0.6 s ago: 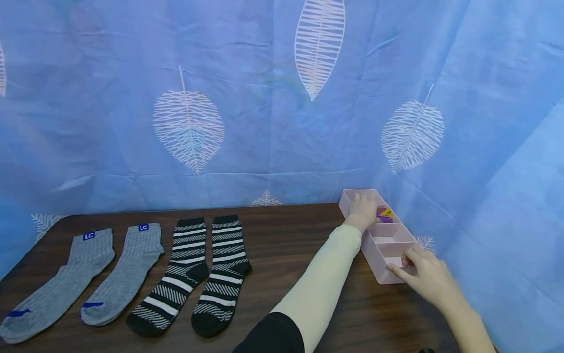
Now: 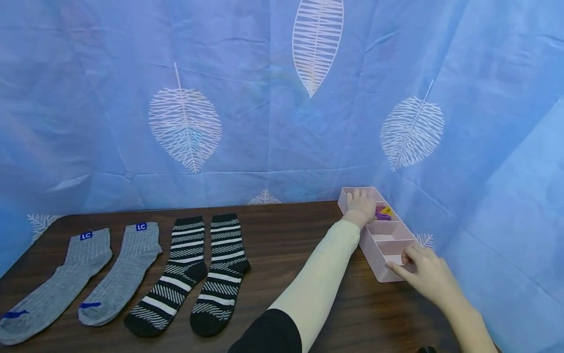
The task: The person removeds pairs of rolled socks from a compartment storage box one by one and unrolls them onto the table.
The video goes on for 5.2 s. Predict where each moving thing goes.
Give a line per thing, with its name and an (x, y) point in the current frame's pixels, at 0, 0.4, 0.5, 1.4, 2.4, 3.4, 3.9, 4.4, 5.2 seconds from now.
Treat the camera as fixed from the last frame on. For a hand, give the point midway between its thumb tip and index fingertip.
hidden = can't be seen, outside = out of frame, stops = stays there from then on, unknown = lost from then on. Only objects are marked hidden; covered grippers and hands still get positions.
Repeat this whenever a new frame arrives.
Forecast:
purple and magenta sock with yellow stripes: (382, 212) (382, 213) (383, 213) (387, 213) (396, 215) (337, 245) (319, 249) (310, 254) (305, 255)
purple and magenta sock with yellow stripes: (382, 212) (382, 213) (383, 213) (387, 214) (396, 216) (337, 246) (319, 250) (310, 256) (304, 258)
left hand: (380, 213) (378, 214) (378, 215) (386, 214) (392, 213) (337, 240) (321, 249) (313, 253) (308, 251)

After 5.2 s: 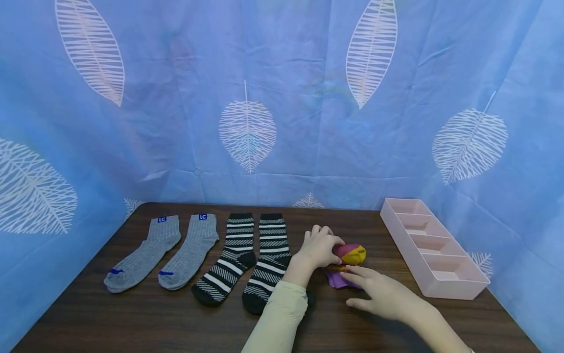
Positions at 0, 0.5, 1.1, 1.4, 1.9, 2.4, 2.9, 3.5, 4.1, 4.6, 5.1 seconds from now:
purple and magenta sock with yellow stripes: (349, 256) (352, 257) (352, 257) (352, 259) (340, 260) (336, 257) (330, 257) (329, 258) (329, 257) (329, 256) (339, 252)
purple and magenta sock with yellow stripes: (347, 259) (350, 262) (349, 262) (348, 264) (339, 263) (335, 260) (328, 259) (328, 259) (327, 259) (327, 259) (337, 255)
left hand: (351, 254) (356, 255) (353, 255) (356, 253) (353, 244) (347, 235) (336, 219) (330, 222) (324, 213) (322, 221) (316, 224)
right hand: (351, 288) (345, 299) (346, 300) (345, 298) (345, 300) (341, 309) (337, 321) (337, 320) (338, 320) (340, 314) (366, 303)

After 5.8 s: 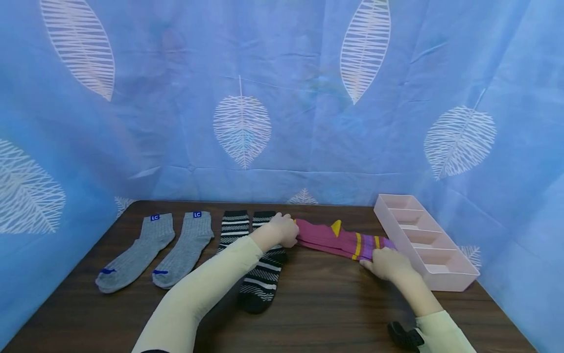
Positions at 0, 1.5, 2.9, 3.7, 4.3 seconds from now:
purple and magenta sock with yellow stripes: (339, 241) (323, 254) (304, 258) (308, 259) (309, 260)
purple and magenta sock with yellow stripes: (337, 245) (321, 257) (307, 254) (320, 262) (320, 262)
left hand: (303, 240) (325, 312) (326, 335) (319, 329) (316, 323)
right hand: (376, 266) (344, 228) (304, 227) (310, 221) (310, 220)

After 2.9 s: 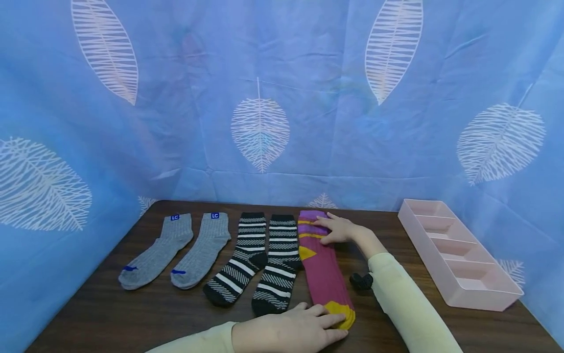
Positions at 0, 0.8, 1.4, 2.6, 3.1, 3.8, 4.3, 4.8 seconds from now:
purple and magenta sock with yellow stripes: (322, 266) (327, 267) (327, 267) (326, 266) (327, 263) (351, 257) (373, 266) hidden
purple and magenta sock with yellow stripes: (323, 269) (338, 278) stops
left hand: (345, 350) (338, 344) (334, 336) (334, 331) (338, 324) (368, 332) (398, 347) unknown
right hand: (323, 232) (329, 226) (329, 225) (328, 220) (330, 215) (357, 204) (375, 214) unknown

